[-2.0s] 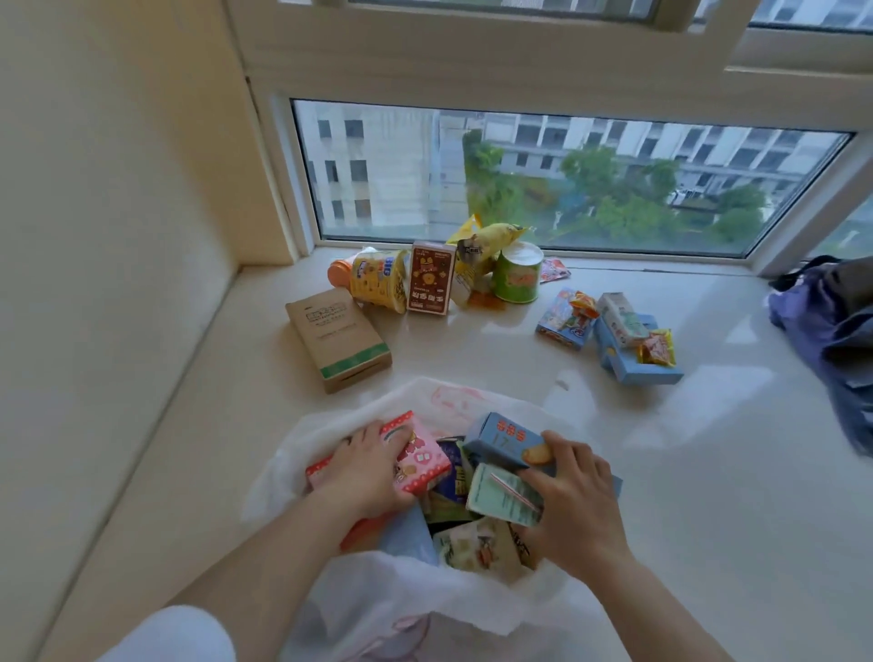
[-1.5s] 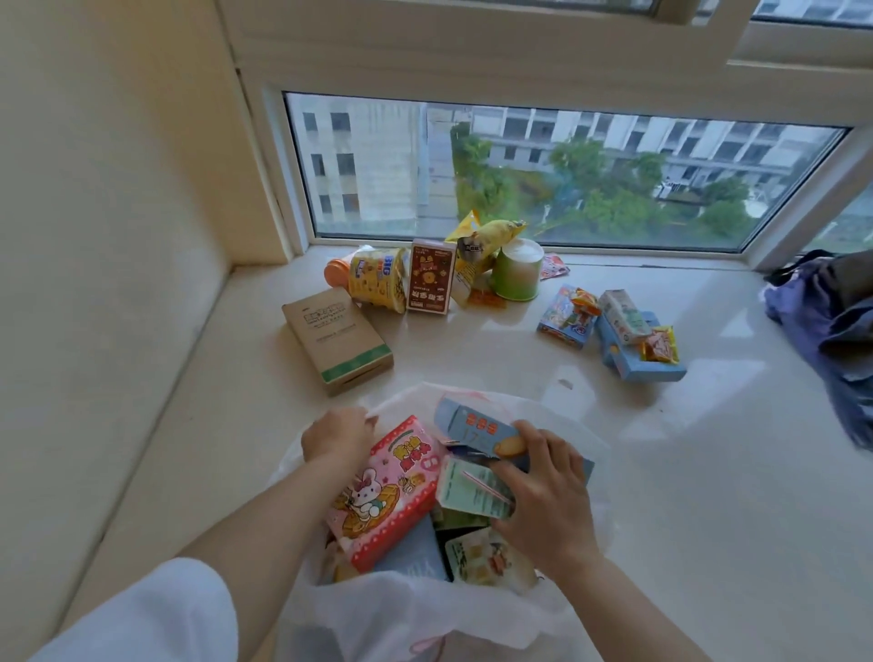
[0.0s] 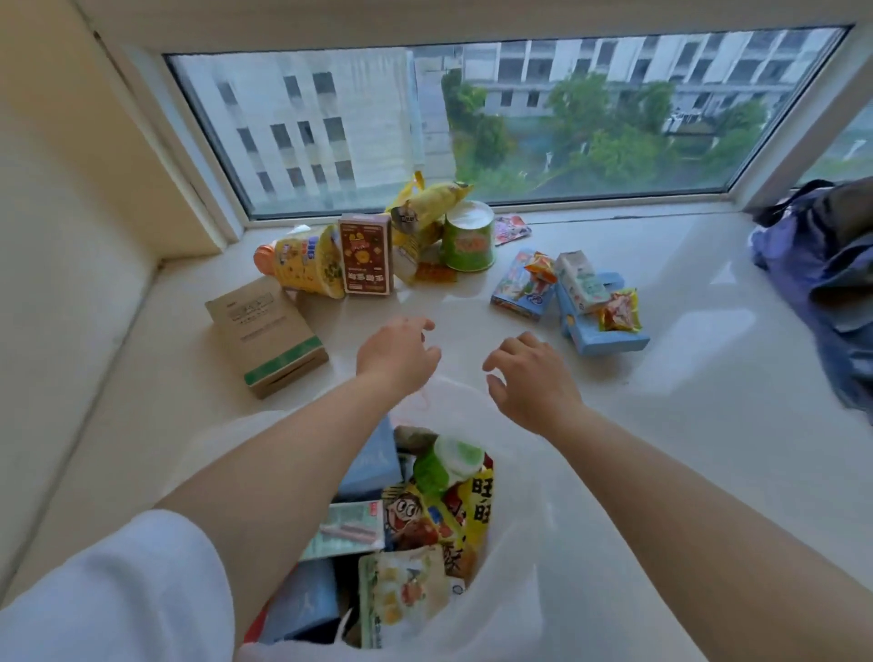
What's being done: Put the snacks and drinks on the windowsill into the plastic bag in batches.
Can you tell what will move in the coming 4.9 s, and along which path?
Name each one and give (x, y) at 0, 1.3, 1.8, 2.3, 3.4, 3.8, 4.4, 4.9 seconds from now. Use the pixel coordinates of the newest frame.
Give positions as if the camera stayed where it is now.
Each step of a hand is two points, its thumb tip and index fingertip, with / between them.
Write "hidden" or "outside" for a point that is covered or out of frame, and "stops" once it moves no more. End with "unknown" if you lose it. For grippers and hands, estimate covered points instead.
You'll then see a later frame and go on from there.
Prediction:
pair of light blue cookie boxes: (600, 325) (591, 312) (577, 250) (590, 279) (595, 333) (582, 320) (409, 402) (384, 441)
white milk carton and small snack packet: (589, 288) (624, 280) (628, 266) (641, 284) (645, 326) (643, 315) (495, 374) (460, 475)
left hand: (438, 337)/(433, 316) (590, 289)/(573, 299) (565, 226)/(545, 228) (608, 270)/(583, 265) (602, 335)/(590, 336) (587, 319)/(573, 317) (414, 434)/(339, 374) (376, 461)/(308, 394)
right hand: (489, 365)/(484, 355) (614, 282)/(618, 301) (621, 271)/(626, 286) (637, 281)/(641, 307) (642, 317)/(626, 340) (634, 310)/(612, 333) (475, 398)/(469, 407) (432, 527)/(462, 493)

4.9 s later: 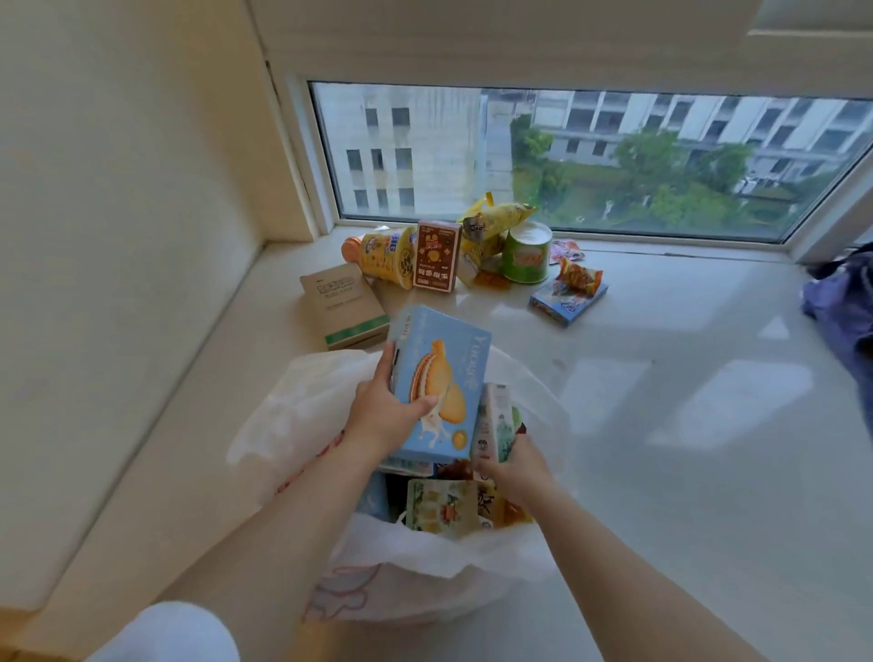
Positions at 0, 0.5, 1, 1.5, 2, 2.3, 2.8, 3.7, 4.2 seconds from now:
white plastic bag: (402, 525) (409, 513) (418, 497) (411, 496) (454, 471) (490, 465) (485, 482) stops
pair of light blue cookie boxes: (439, 385) (476, 413) (472, 469) (572, 457) stops
white milk carton and small snack packet: (496, 426) (511, 496) hidden hidden hidden hidden hidden hidden hidden
yellow instant noodle cup: (387, 255) (387, 255) (387, 255) (387, 255) (387, 255) (387, 255) (387, 255) (395, 254) (386, 275)
left hand: (434, 393)/(388, 336) (469, 425)/(440, 352) (455, 509)/(482, 436) (412, 393)/(409, 338) (319, 326)/(317, 336) (354, 339)/(357, 348) (449, 308)/(415, 287) (409, 249)/(376, 226) (410, 270)/(366, 253)
right hand: (469, 460)/(496, 443) (547, 485)/(553, 497) (594, 408)/(581, 433) (581, 406)/(582, 428) (681, 344)/(663, 369) (695, 370)/(705, 384) (557, 303)/(575, 282) (426, 251)/(458, 249) (435, 282)/(444, 268)

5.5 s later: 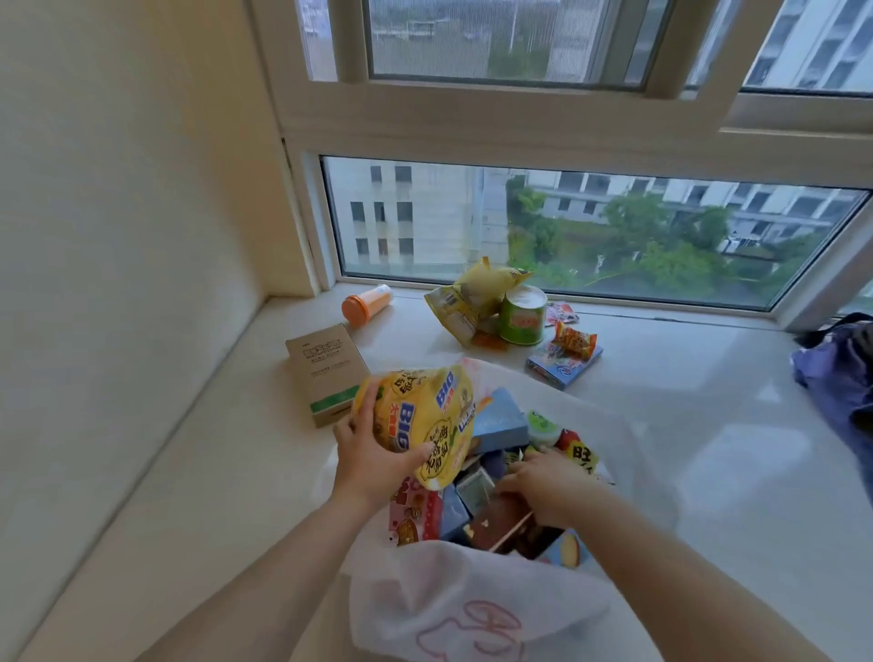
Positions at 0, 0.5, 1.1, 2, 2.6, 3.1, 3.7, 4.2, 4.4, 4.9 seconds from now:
white plastic bag: (491, 553) (491, 553) (489, 549) (486, 548) (444, 520) stops
yellow instant noodle cup: (420, 420) (473, 431) (593, 434) (650, 464) hidden hidden hidden hidden hidden hidden
dark brown biscuit box: (502, 521) (520, 513) stops
cardboard box with green stripe: (329, 371) (329, 371) (329, 371) (329, 371) (329, 371) (338, 378) (323, 351) (325, 349) (330, 363) (309, 308)
orange drink cup: (366, 304) (366, 304) (366, 304) (366, 304) (366, 304) (366, 304) (366, 304) (368, 316) (376, 337) (417, 305)
left hand: (432, 442)/(377, 373) (474, 447)/(426, 377) (600, 466)/(582, 388) (642, 476)/(608, 419) (381, 342)/(366, 331) (327, 364)/(306, 382) (309, 326)/(303, 354) (308, 330)/(301, 355) (312, 342)/(308, 371) (298, 304)/(281, 322)
right hand: (527, 491)/(488, 481) (571, 494)/(555, 456) (674, 415)/(655, 442) (665, 422)/(672, 449) (453, 332)/(463, 319) (369, 360)/(375, 358) (372, 317)/(362, 291) (371, 333)/(365, 304) (375, 352)/(379, 328) (397, 309)/(417, 293)

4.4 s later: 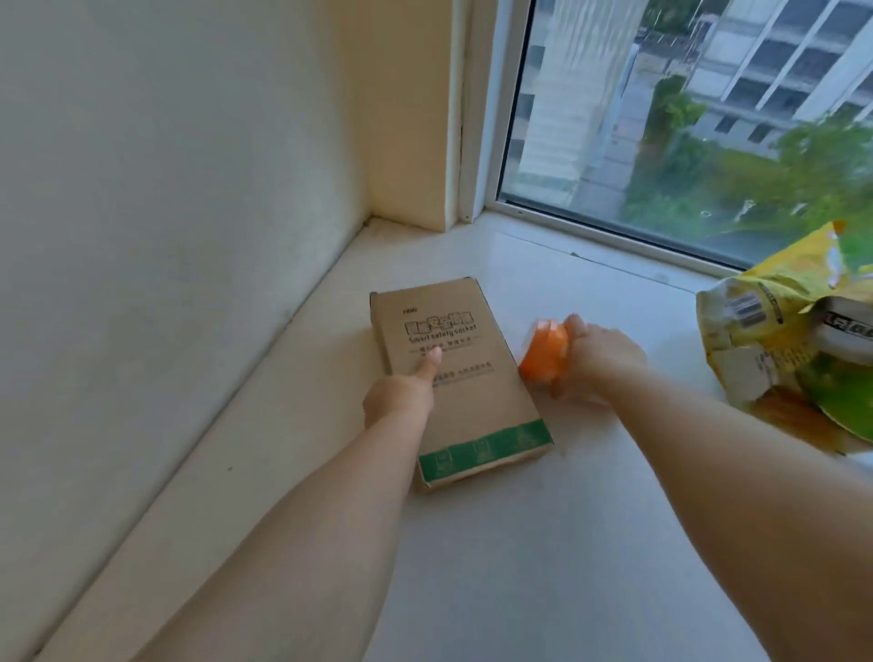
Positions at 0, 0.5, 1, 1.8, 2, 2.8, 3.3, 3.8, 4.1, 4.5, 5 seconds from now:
cardboard box with green stripe: (458, 378) (553, 437) hidden hidden hidden hidden hidden hidden hidden hidden hidden
orange drink cup: (562, 354) outside hidden hidden hidden hidden hidden hidden hidden hidden hidden
left hand: (436, 339)/(418, 390) (513, 418)/(412, 421) unknown

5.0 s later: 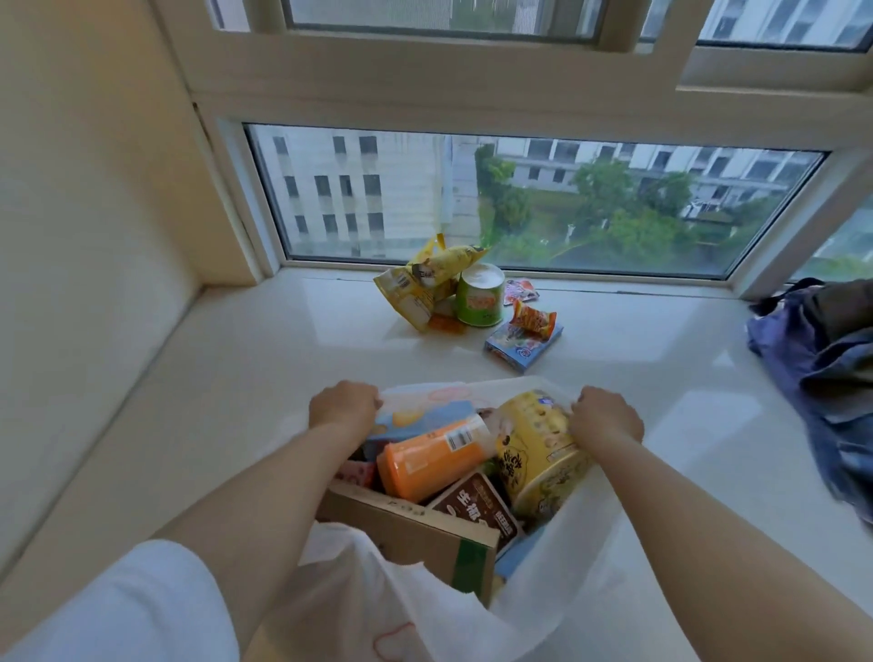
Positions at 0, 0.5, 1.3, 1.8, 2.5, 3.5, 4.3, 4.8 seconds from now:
white plastic bag: (450, 560) (437, 518) (457, 524) (437, 542) stops
yellow YAO chip bag: (446, 265) (446, 265) (446, 265) (446, 265) (446, 265) (446, 265) (446, 274) (420, 279)
small orange-red snack packet: (533, 321) (533, 321) (533, 321) (533, 321) (523, 315) (511, 300) (530, 325) (556, 320)
small pink candy sachet: (520, 291) (520, 291) (520, 291) (520, 291) (520, 291) (518, 277) (515, 310) (544, 295)
left hand: (375, 394)/(372, 398) (340, 329)/(339, 338) (371, 339)/(371, 338) (482, 336)/(473, 345) (472, 329)/(454, 313) (455, 271)/(439, 246) (453, 282)/(426, 263) (437, 283)/(412, 283)
right hand: (583, 405)/(585, 408) (580, 343)/(574, 361) (657, 344)/(659, 348) (576, 324)/(582, 324) (510, 318)/(527, 303) (510, 300)/(504, 278) (507, 324)/(525, 316) (535, 298)/(552, 304)

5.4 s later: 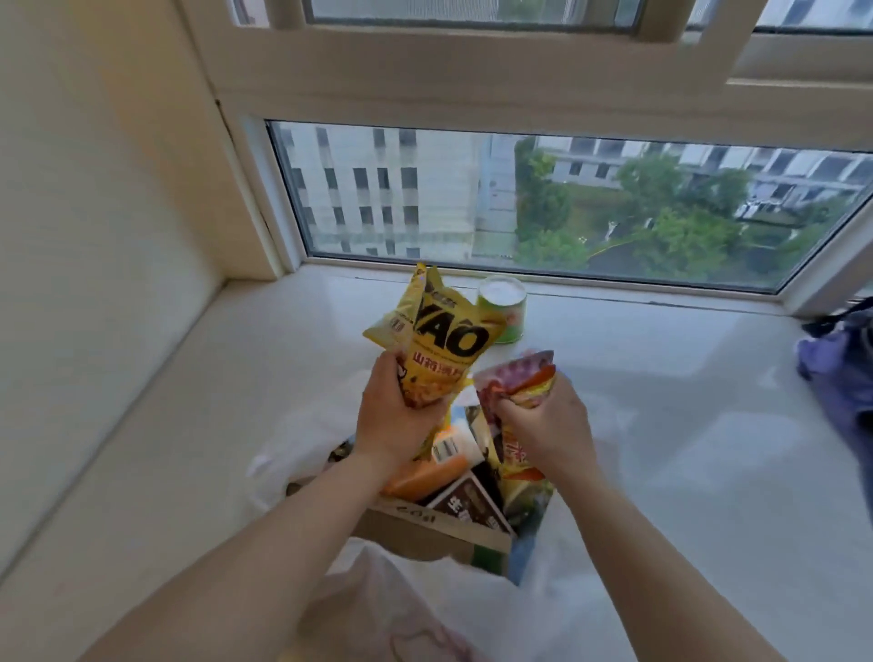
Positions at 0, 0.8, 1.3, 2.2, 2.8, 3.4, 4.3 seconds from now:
white plastic bag: (430, 560) (430, 560) (430, 560) (447, 542) (440, 548) (462, 557) (462, 557)
yellow YAO chip bag: (443, 355) (392, 488) (401, 499) (553, 517) (540, 522) (514, 529) hidden
puffy yellow snack bag: (400, 317) (400, 317) (400, 317) (400, 317) (400, 317) (400, 317) (423, 314)
small orange-red snack packet: (522, 437) (527, 482) (514, 573) (529, 602) (529, 602) (529, 602) hidden
small pink candy sachet: (507, 382) (499, 463) (480, 479) hidden hidden (520, 478) hidden
blue cartoon candy box: (532, 369) (532, 369) (532, 369) (532, 369) (532, 369) (532, 369) (519, 382)
left hand: (454, 392)/(421, 355) (367, 505)/(404, 439) (381, 521)/(400, 444) (559, 545)/(584, 482) (574, 592)/(567, 465) (444, 377)/(440, 363) (424, 310)/(394, 292)
right hand: (485, 394)/(512, 387) (486, 487)/(526, 442) (480, 463)/(493, 476) (671, 499)/(648, 525) (640, 486)/(637, 527) (549, 376)/(562, 365) (521, 411)/(492, 354)

